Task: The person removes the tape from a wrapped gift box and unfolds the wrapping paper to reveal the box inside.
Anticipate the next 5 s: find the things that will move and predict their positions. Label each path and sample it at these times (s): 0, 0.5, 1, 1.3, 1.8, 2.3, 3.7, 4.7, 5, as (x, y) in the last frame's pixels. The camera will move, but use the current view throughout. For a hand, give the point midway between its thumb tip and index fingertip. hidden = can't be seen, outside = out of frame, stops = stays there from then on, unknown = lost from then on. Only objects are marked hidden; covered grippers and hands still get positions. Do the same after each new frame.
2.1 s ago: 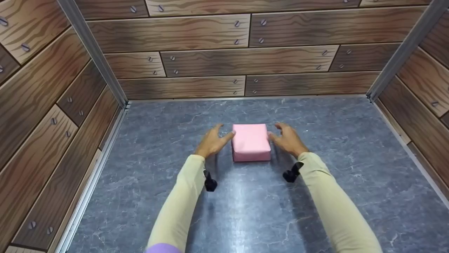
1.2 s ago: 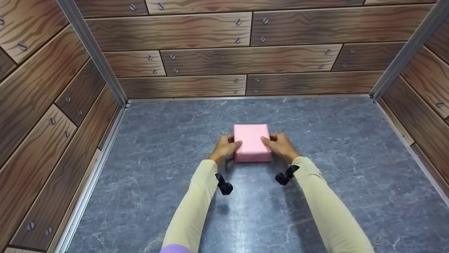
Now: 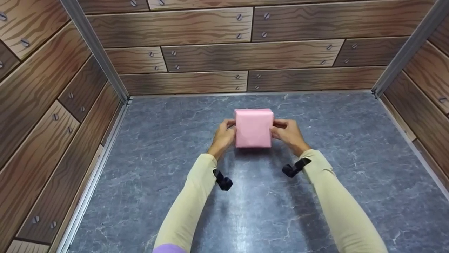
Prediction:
pink wrapped gift box: (253, 129) (252, 129) (253, 132) (253, 136) (251, 141) stops
left hand: (243, 128) (238, 123) (239, 125) (238, 128) (240, 135) (243, 142) (261, 144) stops
right hand: (275, 129) (278, 124) (277, 127) (276, 128) (273, 141) (273, 146) (265, 138) (270, 140) (269, 139)

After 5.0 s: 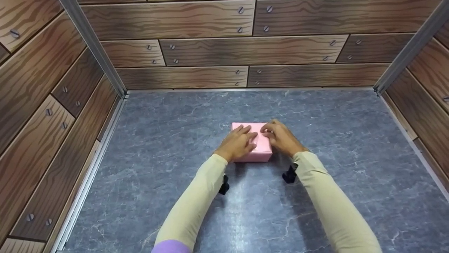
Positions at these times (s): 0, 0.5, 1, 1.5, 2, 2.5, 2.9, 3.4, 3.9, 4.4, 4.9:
right hand: (269, 137) (270, 136) (268, 137) (268, 136) (269, 136) (268, 137) (271, 136) (274, 136) (272, 138) (278, 138) (282, 139)

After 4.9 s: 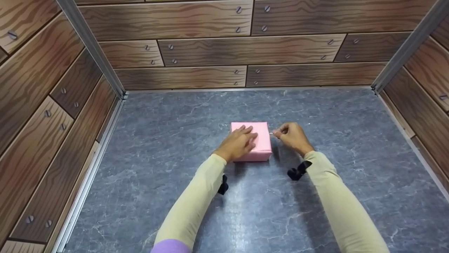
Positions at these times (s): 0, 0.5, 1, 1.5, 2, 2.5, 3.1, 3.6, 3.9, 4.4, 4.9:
right hand: (281, 138) (286, 138) (288, 139) (290, 140) (286, 138) (270, 153) (271, 150) (268, 144) (267, 145) (268, 147) (273, 145)

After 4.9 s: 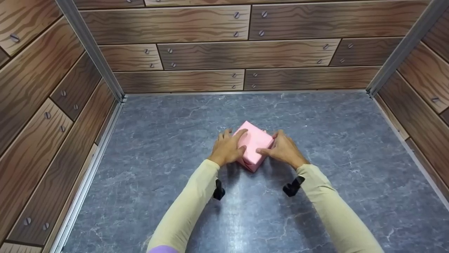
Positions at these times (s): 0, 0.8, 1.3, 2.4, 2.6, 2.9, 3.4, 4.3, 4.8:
right hand: (271, 147) (270, 149) (273, 145) (261, 142) (262, 142) (263, 142) (262, 143) (262, 142) (264, 140)

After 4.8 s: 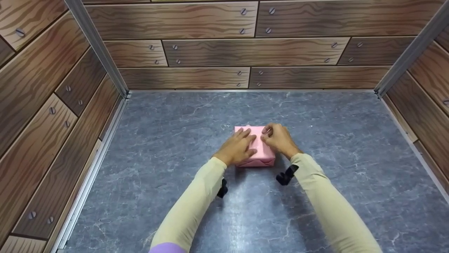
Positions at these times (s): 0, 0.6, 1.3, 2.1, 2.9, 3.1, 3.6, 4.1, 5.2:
right hand: (269, 139) (282, 139) (285, 140) (282, 144) (265, 142) (265, 143) (274, 138) (276, 140) (285, 143)

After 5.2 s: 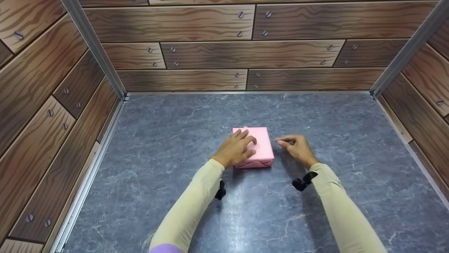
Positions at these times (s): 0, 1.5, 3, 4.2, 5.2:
right hand: (282, 144) (279, 143) (265, 141) (277, 144) (282, 149)

